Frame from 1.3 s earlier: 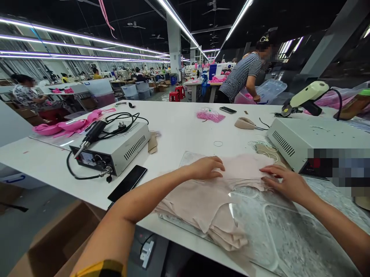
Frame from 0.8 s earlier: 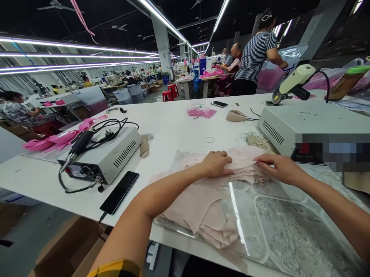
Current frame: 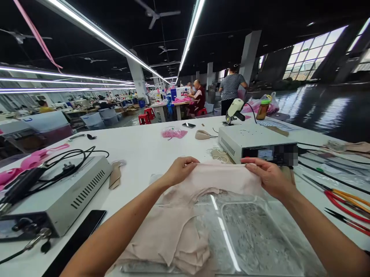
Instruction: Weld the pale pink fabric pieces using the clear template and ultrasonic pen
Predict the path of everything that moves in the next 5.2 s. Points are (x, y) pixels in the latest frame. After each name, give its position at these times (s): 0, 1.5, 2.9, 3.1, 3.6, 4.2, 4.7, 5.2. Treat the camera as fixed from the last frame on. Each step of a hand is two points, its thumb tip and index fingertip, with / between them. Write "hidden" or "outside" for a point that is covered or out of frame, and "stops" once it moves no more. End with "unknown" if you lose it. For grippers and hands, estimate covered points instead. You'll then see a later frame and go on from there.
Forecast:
pale pink fabric piece: (220, 178) (238, 230) hidden hidden hidden hidden hidden hidden
pale pink fabric piece: (159, 231) (170, 229) (246, 228) (254, 223) (255, 227) (273, 238) (269, 237) (268, 237)
left hand: (196, 164)/(200, 168) (162, 217)/(153, 229) (221, 239)/(222, 231) (222, 221)/(224, 223) (231, 211)/(233, 214) (272, 221)/(272, 225) (271, 219)/(269, 223) (275, 222)/(273, 226)
right hand: (246, 164)/(239, 163) (185, 223)/(181, 229) (284, 260)/(272, 246) (292, 242)/(282, 237) (294, 219)/(287, 209) (293, 230)/(289, 241) (281, 224)/(285, 233) (278, 223)/(283, 234)

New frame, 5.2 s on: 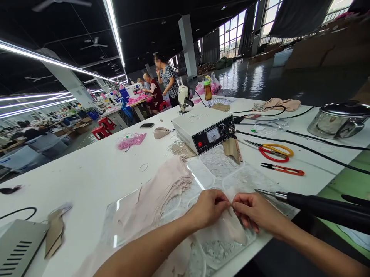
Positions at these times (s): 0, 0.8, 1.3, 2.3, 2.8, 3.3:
left hand: (229, 205)/(229, 208) (224, 202)/(224, 205) (222, 207)/(225, 209) (220, 222)/(228, 211) (225, 220)/(235, 210) (228, 222)/(234, 204)
right hand: (230, 206)/(236, 213) (232, 203)/(236, 209) (233, 198)/(241, 207) (250, 192)/(237, 185) (248, 245)/(233, 239) (251, 245)/(237, 237)

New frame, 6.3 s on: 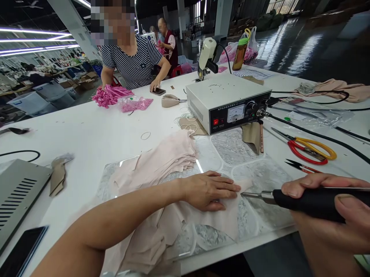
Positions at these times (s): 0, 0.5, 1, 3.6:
pale pink fabric piece: (223, 214) (223, 215) (222, 215) (132, 205)
left hand: (225, 209)/(238, 199) (225, 209)/(238, 199) (224, 209)/(238, 201) (87, 202)/(99, 198)
right hand: (335, 206)/(333, 189) (336, 210)/(331, 192) (326, 206)/(322, 191) (169, 191)/(174, 183)

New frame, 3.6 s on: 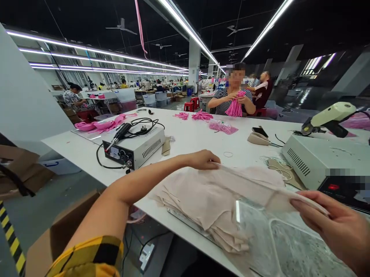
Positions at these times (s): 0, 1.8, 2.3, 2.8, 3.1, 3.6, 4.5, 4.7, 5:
pale pink fabric piece: (254, 189) (237, 177) (253, 189) (298, 257) (298, 257) (298, 257) (298, 257) (297, 256) (306, 256)
pale pink fabric piece: (197, 196) (197, 196) (197, 196) (197, 196) (201, 200) (210, 194) (203, 201) (212, 204) (212, 204)
left hand: (217, 168)/(219, 170) (194, 155)/(197, 155) (202, 170)/(205, 172) (194, 197)/(201, 196) (187, 206)/(195, 199) (189, 182)/(191, 186) (186, 182)/(189, 181) (225, 198)/(225, 197) (276, 239)/(267, 228)
right hand: (290, 202)/(291, 200) (262, 181)/(264, 179) unknown

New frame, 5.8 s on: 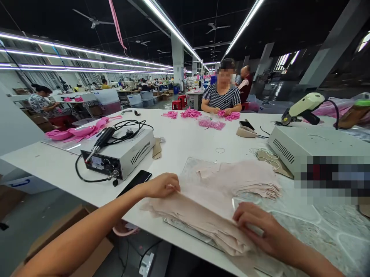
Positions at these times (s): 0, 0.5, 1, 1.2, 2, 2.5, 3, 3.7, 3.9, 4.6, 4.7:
pale pink fabric piece: (240, 174) (248, 173) (251, 169) (271, 174) (225, 177) (213, 186) (207, 198) (217, 172) (206, 197) stops
left hand: (177, 191)/(180, 195) (228, 183)/(228, 179) (230, 154)/(231, 158) (245, 152)/(243, 158) (203, 158)/(202, 160) (200, 167)/(194, 170) (201, 173)/(199, 174) (192, 159)/(194, 161) (181, 187)/(184, 191) (181, 193)/(183, 199) (181, 190)/(184, 195)
right hand: (245, 222)/(243, 226) (270, 180)/(264, 177) (287, 159)/(283, 160) (319, 160)/(310, 162) (258, 174)/(253, 169) (255, 181)/(245, 181) (225, 208)/(229, 211) (242, 183)/(238, 166) (238, 213)/(226, 197) (238, 217)/(230, 217) (237, 215)/(231, 217)

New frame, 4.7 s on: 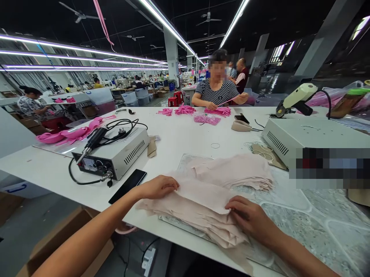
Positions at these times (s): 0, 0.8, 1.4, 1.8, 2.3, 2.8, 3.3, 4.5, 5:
pale pink fabric piece: (202, 194) (230, 171) (227, 197) (204, 196) (207, 201) (207, 201) (207, 201) hidden hidden
pale pink fabric piece: (237, 169) (237, 169) (237, 169) (237, 169) (237, 169) (237, 169) (253, 163) (286, 223) (293, 230)
left hand: (176, 188)/(180, 192) (205, 159)/(206, 163) (202, 170)/(198, 177) (178, 167)/(179, 173) (195, 189)/(198, 186) (225, 182)/(226, 180) (245, 170)/(243, 171) (256, 218)/(252, 221) (285, 234)/(299, 236)
right hand: (232, 209)/(226, 211) (272, 178)/(268, 177) (259, 198)/(258, 206) (236, 192)/(235, 200) (271, 178)/(266, 170) (272, 174)/(268, 174) (275, 172)/(271, 173) (348, 256)/(325, 242) outside/(321, 252)

